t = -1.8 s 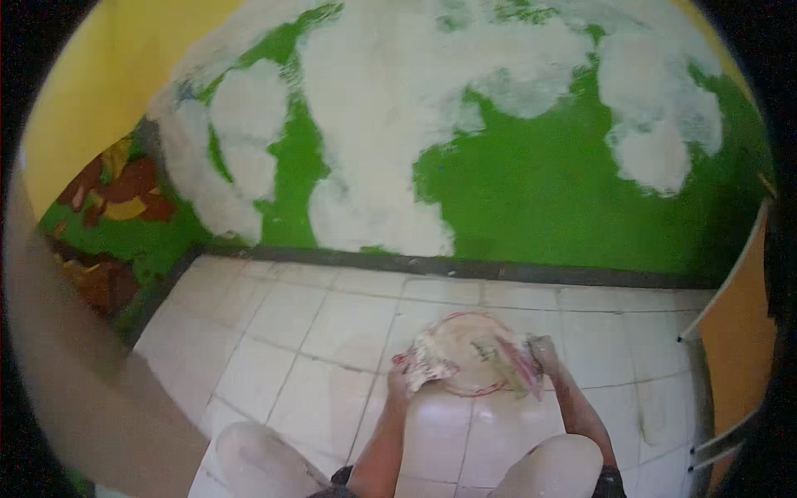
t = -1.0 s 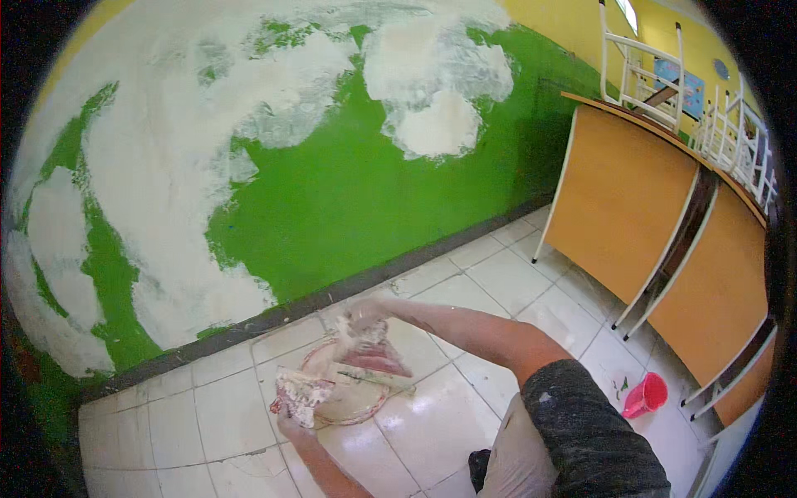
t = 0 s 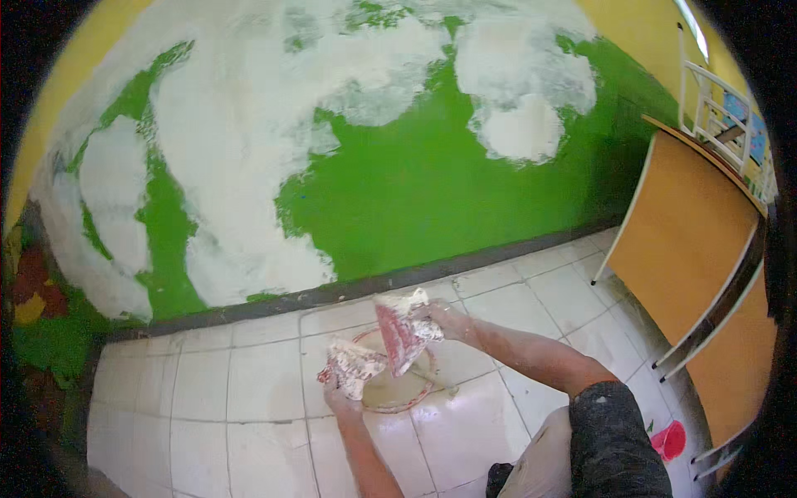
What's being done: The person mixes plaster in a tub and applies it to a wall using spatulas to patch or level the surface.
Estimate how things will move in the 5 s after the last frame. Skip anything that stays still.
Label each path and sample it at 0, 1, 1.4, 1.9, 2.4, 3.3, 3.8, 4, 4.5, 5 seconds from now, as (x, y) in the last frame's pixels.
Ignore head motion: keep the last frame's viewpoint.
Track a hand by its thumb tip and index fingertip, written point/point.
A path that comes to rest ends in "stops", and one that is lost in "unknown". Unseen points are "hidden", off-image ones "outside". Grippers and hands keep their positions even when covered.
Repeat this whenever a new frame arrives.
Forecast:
small red plaster-covered spatula: (352, 366) (319, 377) (340, 366) (344, 366) (326, 384) (300, 364) (220, 366) (191, 367) (154, 381) (153, 387)
wide red plaster-covered spatula: (406, 329) (378, 353) (375, 363) (374, 349) (386, 340) (345, 335) (263, 338) (228, 346) (193, 344) (173, 341)
round red tub of plaster: (394, 371) (394, 371) (394, 371) (394, 371) (394, 371) (359, 376) (287, 376) (258, 380) (216, 390) (198, 387)
left hand: (332, 372)/(338, 358) (305, 381)/(309, 370) (333, 374)/(330, 368) (347, 372)/(341, 358) (313, 381)/(314, 381) (288, 365)/(292, 364) (210, 364)/(217, 363) (180, 364)/(186, 361) (143, 382)/(146, 380) (145, 393)/(150, 389)
right hand: (415, 327)/(407, 318) (385, 347)/(383, 340) (382, 347)/(379, 351) (380, 332)/(374, 333) (391, 324)/(384, 326) (350, 322)/(346, 324) (270, 325)/(267, 327) (233, 335)/(232, 334) (199, 335)/(199, 336) (176, 337)/(177, 338)

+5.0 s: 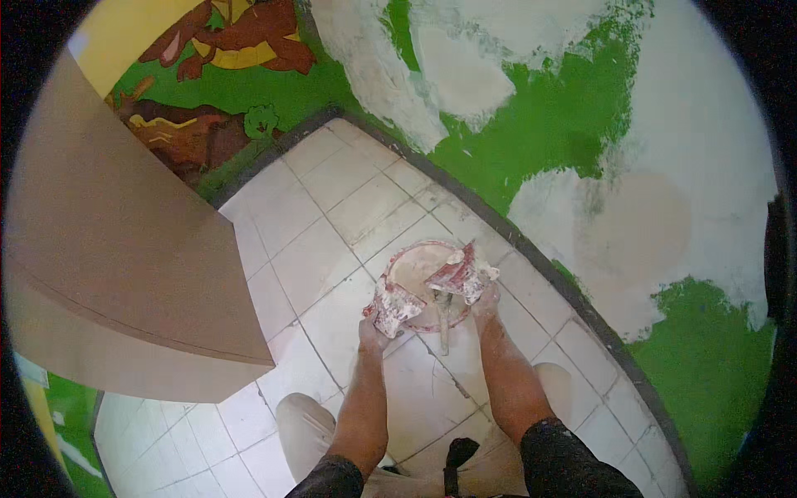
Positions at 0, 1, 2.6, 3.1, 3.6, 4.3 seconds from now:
small red plaster-covered spatula: (392, 308) (346, 245) (222, 147) (218, 133) (249, 108) (277, 69)
wide red plaster-covered spatula: (463, 274) (398, 217) (269, 143) (253, 101) (285, 71) (296, 45)
round red tub of plaster: (427, 285) (381, 240) (368, 224) stops
left hand: (375, 309)/(385, 302) (329, 245)/(339, 238) (211, 150)/(220, 144) (210, 134)/(219, 130) (235, 109)/(248, 107) (263, 72)/(274, 69)
right hand: (473, 278)/(471, 273) (414, 214)/(411, 211) (273, 138)/(274, 137) (253, 100)/(262, 96) (288, 67)/(297, 66) (304, 41)/(304, 40)

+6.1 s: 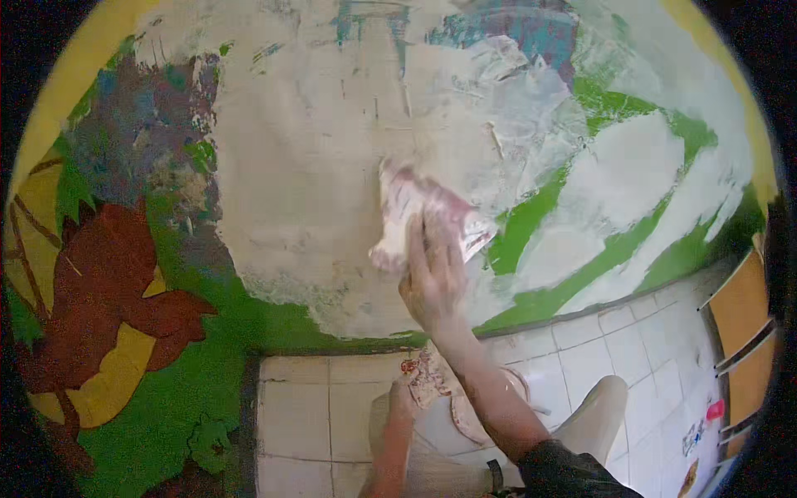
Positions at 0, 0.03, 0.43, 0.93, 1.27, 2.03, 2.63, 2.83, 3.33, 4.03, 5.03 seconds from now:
small red plaster-covered spatula: (427, 376) (426, 373) (442, 339) (444, 339) (453, 359) (310, 393) (267, 379) (261, 376) (268, 394) (306, 419) (351, 448)
wide red plaster-covered spatula: (427, 217) (425, 226) (528, 139) (590, 179) (518, 233) (476, 249) (231, 229) (320, 215) (223, 269) (330, 110) (396, 333)
left hand: (416, 366)/(426, 357) (415, 365)/(425, 355) (418, 333)/(432, 324) (418, 340)/(430, 329) (429, 369)/(436, 354) (280, 393)/(295, 379) (245, 374)/(261, 370) (238, 365)/(256, 360) (241, 388)/(259, 382) (279, 425)/(295, 410) (320, 451)/(334, 435)
right hand: (434, 249)/(428, 208) (430, 260)/(422, 221) (528, 189)/(537, 145) (577, 228)/(591, 186) (502, 272)/(508, 235) (461, 280)/(481, 256) (240, 271)/(222, 231) (306, 266)/(315, 245) (226, 294)/(213, 263) (309, 173)/(296, 111) (415, 367)/(417, 337)

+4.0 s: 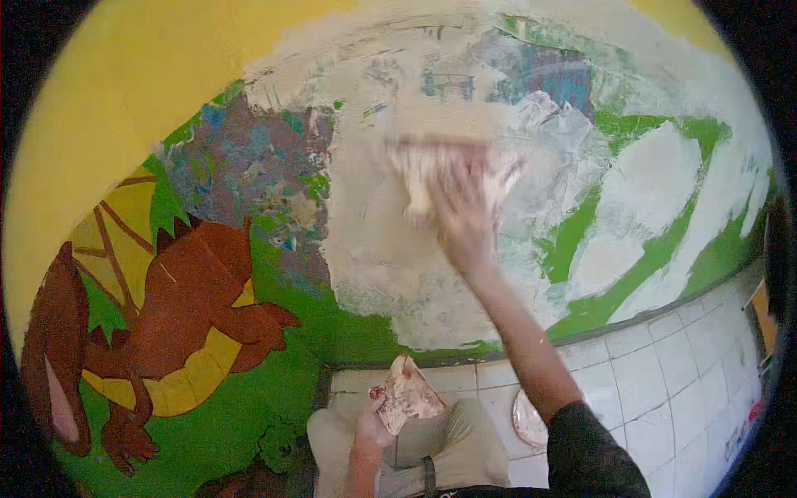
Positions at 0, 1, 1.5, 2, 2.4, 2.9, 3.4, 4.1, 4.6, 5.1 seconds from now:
small red plaster-covered spatula: (406, 395) (443, 415) (358, 380) (334, 375) (332, 381) (345, 359) (350, 367) (342, 361) (323, 360) (353, 351)
wide red plaster-covered spatula: (452, 174) (483, 314) (399, 257) (420, 170) (349, 317) (349, 282) (293, 195) (302, 237) (442, 292) (426, 333)
left hand: (383, 400)/(396, 389) (419, 416)/(429, 405) (337, 377)/(352, 371) (313, 373)/(327, 367) (312, 380)/(324, 372) (322, 350)/(338, 344) (329, 359)/(346, 353) (321, 353)/(339, 349) (304, 358)/(319, 350) (331, 347)/(343, 339)
right hand: (441, 208)/(435, 175) (495, 341)/(497, 316) (406, 281)/(392, 257) (434, 226)/(430, 181) (360, 336)/(341, 317) (361, 300)/(336, 285) (311, 219)/(284, 203) (314, 254)/(296, 241) (441, 317)/(433, 293) (425, 359)/(429, 340)

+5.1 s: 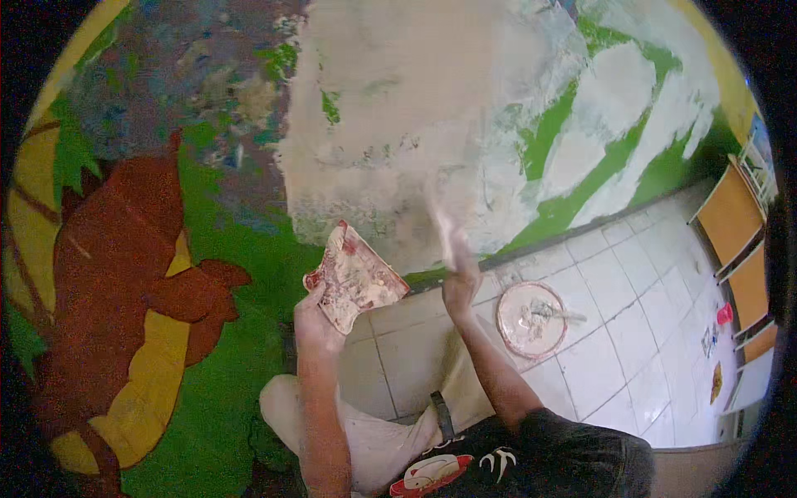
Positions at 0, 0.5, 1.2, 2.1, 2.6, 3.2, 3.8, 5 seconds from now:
small red plaster-covered spatula: (352, 276) (393, 274) (480, 279) (506, 291) (505, 291) (523, 302) (524, 310) (504, 286)
wide red plaster-covered spatula: (445, 228) (527, 268) (585, 330) (571, 281) (564, 279) (583, 311) (576, 312) (528, 293)
left hand: (321, 278)/(333, 263) (365, 273)/(379, 263) (465, 271)/(470, 266) (496, 282)/(502, 283) (497, 282)/(503, 282) (516, 295)/(521, 292) (516, 303)/(522, 301) (501, 289)/(503, 281)
right hand: (447, 264)/(452, 235) (529, 283)/(530, 272) (597, 329)/(594, 330) (583, 275)/(580, 281) (567, 262)/(570, 262) (596, 299)/(597, 299) (586, 299)/(589, 303) (542, 311)/(539, 302)

